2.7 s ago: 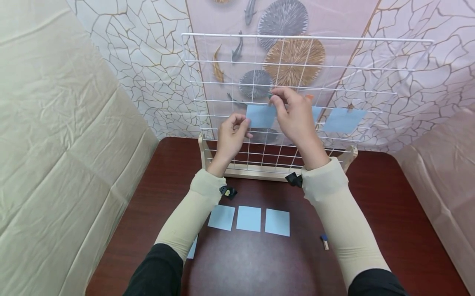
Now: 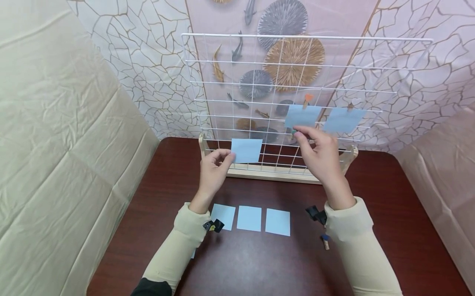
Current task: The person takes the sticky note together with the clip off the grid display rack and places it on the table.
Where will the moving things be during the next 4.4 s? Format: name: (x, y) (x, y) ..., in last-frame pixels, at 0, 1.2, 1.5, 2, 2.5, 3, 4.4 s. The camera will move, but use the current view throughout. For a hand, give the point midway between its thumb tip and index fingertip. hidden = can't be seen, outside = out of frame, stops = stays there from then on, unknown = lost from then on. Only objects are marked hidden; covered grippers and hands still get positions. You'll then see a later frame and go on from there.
light blue sticky note: (246, 150) (239, 165) (237, 169) (234, 176) (230, 182) (226, 188) (221, 201)
wooden clip with grey-teal top: (293, 134) (300, 151) (301, 154) (305, 160) (308, 167) (313, 174) (317, 193)
left hand: (239, 154) (232, 170) (231, 173) (228, 177) (225, 182) (221, 188) (215, 202)
right hand: (299, 130) (307, 145) (308, 148) (312, 154) (315, 161) (318, 169) (321, 187)

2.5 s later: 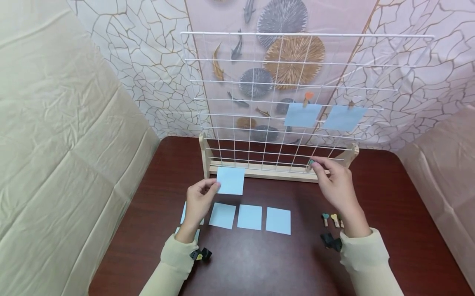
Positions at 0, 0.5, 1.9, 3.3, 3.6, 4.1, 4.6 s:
light blue sticky note: (230, 181) (226, 187) (221, 200) (216, 210) (215, 213) (213, 218) (209, 221)
wooden clip with grey-teal top: (309, 166) (314, 173) (318, 191) (321, 204) (324, 209) (328, 216) (329, 220)
left hand: (225, 181) (221, 187) (215, 201) (211, 211) (211, 212) (208, 217) (204, 220)
right hand: (316, 160) (319, 168) (322, 185) (327, 197) (329, 200) (334, 210) (335, 214)

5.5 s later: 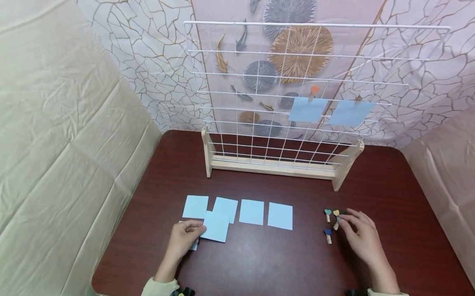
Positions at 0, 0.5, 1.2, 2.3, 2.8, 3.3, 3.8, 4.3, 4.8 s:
light blue sticky note: (215, 227) (217, 230) (218, 232) (218, 237) (217, 237) (219, 238) stops
wooden clip with grey-teal top: (336, 224) (336, 226) (336, 231) (337, 233) stops
left hand: (211, 225) (212, 227) (213, 231) (213, 234) (212, 234) (214, 233) (223, 242) (222, 237) (219, 228)

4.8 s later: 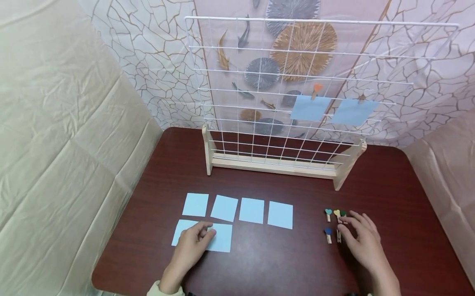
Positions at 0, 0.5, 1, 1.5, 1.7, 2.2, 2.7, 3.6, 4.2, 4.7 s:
left hand: (219, 227) (218, 225) (220, 225) (221, 216) (224, 212) (235, 200) (244, 189) (257, 164) (267, 147) (277, 136)
right hand: (342, 221) (342, 221) (342, 220) (340, 212) (338, 207) (336, 193) (337, 180) (336, 157) (330, 144) (330, 134)

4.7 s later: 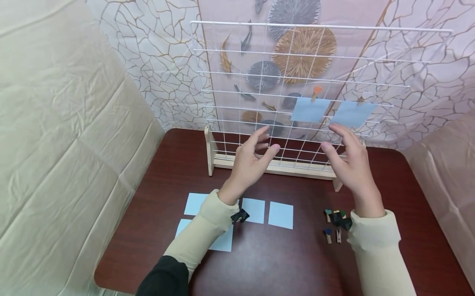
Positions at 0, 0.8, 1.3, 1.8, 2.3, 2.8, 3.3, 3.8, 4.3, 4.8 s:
left hand: (278, 136) (290, 126) (295, 121) (296, 116) (296, 111) (297, 109) (300, 112) stops
right hand: (329, 135) (327, 122) (325, 109) (325, 100) (324, 92) (321, 88) (320, 87) (321, 88) stops

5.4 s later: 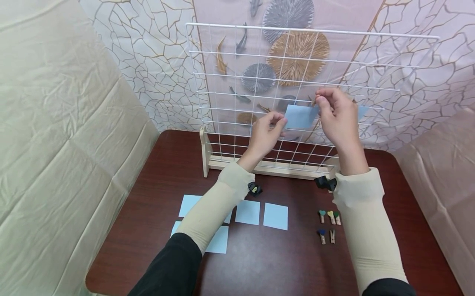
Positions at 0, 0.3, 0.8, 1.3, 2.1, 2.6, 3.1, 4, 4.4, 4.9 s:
light blue sticky note: (301, 118) (296, 120) (293, 124) (291, 130) (283, 143) (278, 151) (271, 157) (262, 171) (258, 177) (255, 185)
wooden clip with orange top: (315, 101) (314, 106) (312, 110) (311, 117) (314, 131) (312, 143) (314, 155) (320, 168) (323, 175) (331, 179)
left hand: (290, 119) (285, 123) (282, 126) (279, 132) (274, 145) (268, 153) (262, 159) (254, 172) (252, 178) (248, 185)
right hand: (322, 94) (322, 98) (320, 103) (319, 111) (318, 126) (318, 137) (320, 149) (324, 162) (328, 167) (336, 172)

